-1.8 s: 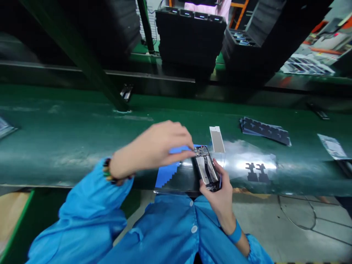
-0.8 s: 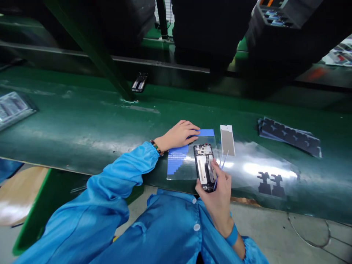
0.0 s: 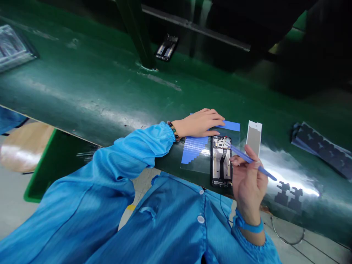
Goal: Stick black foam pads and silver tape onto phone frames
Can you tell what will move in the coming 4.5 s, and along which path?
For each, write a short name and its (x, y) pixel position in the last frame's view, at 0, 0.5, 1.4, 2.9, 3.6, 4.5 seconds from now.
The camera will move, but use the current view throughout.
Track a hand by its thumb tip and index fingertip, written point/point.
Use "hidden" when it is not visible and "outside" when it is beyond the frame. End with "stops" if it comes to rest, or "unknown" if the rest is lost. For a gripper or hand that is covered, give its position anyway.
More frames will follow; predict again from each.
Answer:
blue tweezers: (250, 161) (223, 168) (252, 152) (291, 132) stops
left hand: (219, 134)/(225, 127) (221, 141)/(224, 127) (222, 152)/(226, 139) (218, 149)/(217, 149) (241, 147)/(245, 138) (252, 145)/(257, 127)
right hand: (254, 161)/(245, 148) (213, 166)/(220, 166) (245, 145)/(252, 151) (281, 129)/(290, 131) (279, 127)/(291, 130) (285, 123)/(294, 129)

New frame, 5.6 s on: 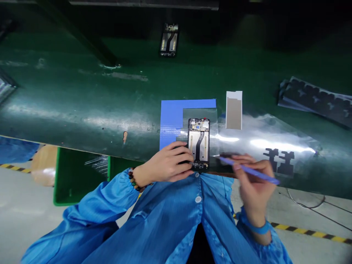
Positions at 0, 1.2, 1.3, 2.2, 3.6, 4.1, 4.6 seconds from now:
black phone frame: (199, 144) (199, 143) (199, 144) (197, 144) hidden (183, 36) (183, 36)
black phone frame: (169, 40) (169, 40) (169, 40) (169, 40) (169, 40) (213, 31) (211, 19)
blue tweezers: (249, 170) (263, 146) (247, 143) (227, 141) (261, 139) (258, 140) (256, 137)
black foam pad: (271, 158) (227, 138) (216, 135) (198, 132) hidden hidden hidden
left hand: (192, 172)/(192, 169) (198, 130)/(201, 120) (194, 129)/(197, 120) (194, 132)/(199, 121) unknown
right hand: (233, 162)/(246, 168) (249, 142)/(262, 148) (235, 137)/(246, 143) (216, 135)/(226, 141) (253, 131)/(256, 137) (248, 132)/(253, 137) (246, 133)/(250, 134)

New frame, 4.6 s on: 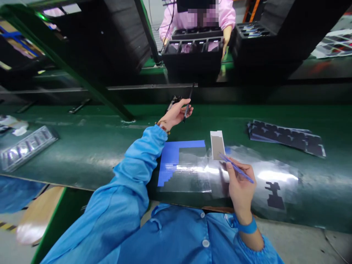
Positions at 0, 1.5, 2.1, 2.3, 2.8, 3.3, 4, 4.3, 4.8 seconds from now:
black phone frame: (189, 103) (192, 175) (192, 175) stops
blue tweezers: (237, 168) (209, 167) (206, 158) (212, 158) (221, 156) (233, 143) stops
silver tape sheet with white backing: (218, 145) (218, 145) (218, 145) (218, 145) (214, 156) stops
left hand: (190, 99)/(191, 105) (191, 163)/(195, 154) (188, 161)/(190, 158) (188, 162)/(189, 162) (190, 162)/(187, 162) (214, 171)/(215, 156) stops
right hand: (228, 165)/(233, 165) (198, 164)/(208, 167) (199, 156)/(208, 159) (204, 154)/(214, 158) (213, 151)/(221, 153) (224, 142)/(233, 144) stops

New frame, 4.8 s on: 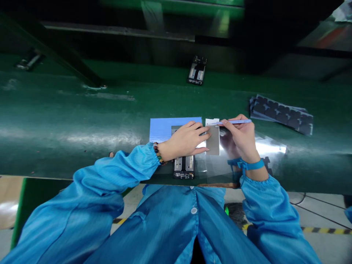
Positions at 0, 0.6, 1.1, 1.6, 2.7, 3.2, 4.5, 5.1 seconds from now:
black phone frame: (184, 158) (186, 153) (185, 153) (184, 154) (185, 151) (184, 154) (185, 155) (188, 166)
blue tweezers: (231, 122) (208, 182) (202, 183) (237, 169) (295, 170) (216, 148) (210, 149) (245, 150)
black foam pad: (267, 164) (267, 164) (267, 164) (267, 164) (256, 157) (193, 143) (189, 144) hidden
left hand: (209, 149)/(210, 135) (174, 187)/(176, 181) (173, 182)/(176, 181) (189, 182)/(188, 181) (227, 176)/(228, 159) (183, 143)/(188, 130) (182, 142)/(189, 138) (185, 188)/(191, 187)
right hand: (222, 120)/(230, 122) (197, 178)/(206, 184) (192, 178)/(199, 184) (230, 163)/(237, 167) (280, 162)/(296, 170) (208, 142)/(217, 149) (202, 142)/(210, 150) (239, 143)/(244, 149)

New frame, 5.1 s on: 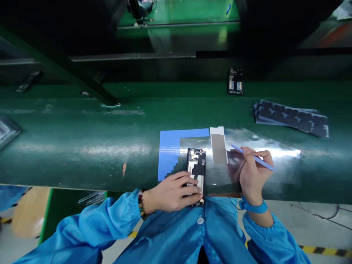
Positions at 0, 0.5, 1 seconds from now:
black phone frame: (196, 175) (182, 98) (171, 82)
left hand: (195, 197)/(201, 196) (175, 93)/(175, 97) (162, 91)/(169, 85)
right hand: (246, 150)/(253, 156) (247, 150)/(253, 155) (246, 144)/(249, 145)

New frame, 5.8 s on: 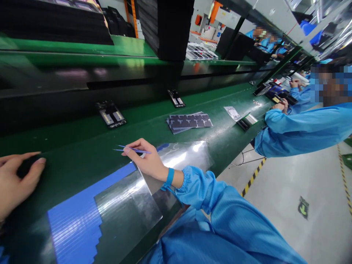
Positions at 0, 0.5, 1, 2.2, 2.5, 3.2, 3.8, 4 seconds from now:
black phone frame: hidden outside outside outside outside outside (104, 180) (105, 180)
blue tweezers: (134, 150) (134, 152) (134, 155) (138, 156) (137, 156) (139, 154) (123, 146) (119, 149)
right hand: (122, 149)/(128, 150) (124, 153)/(127, 150) (124, 157)/(126, 153) (125, 159)/(131, 153) (124, 160)/(131, 153) (126, 156)/(124, 154) (137, 145)/(129, 144) (139, 144)/(125, 147)

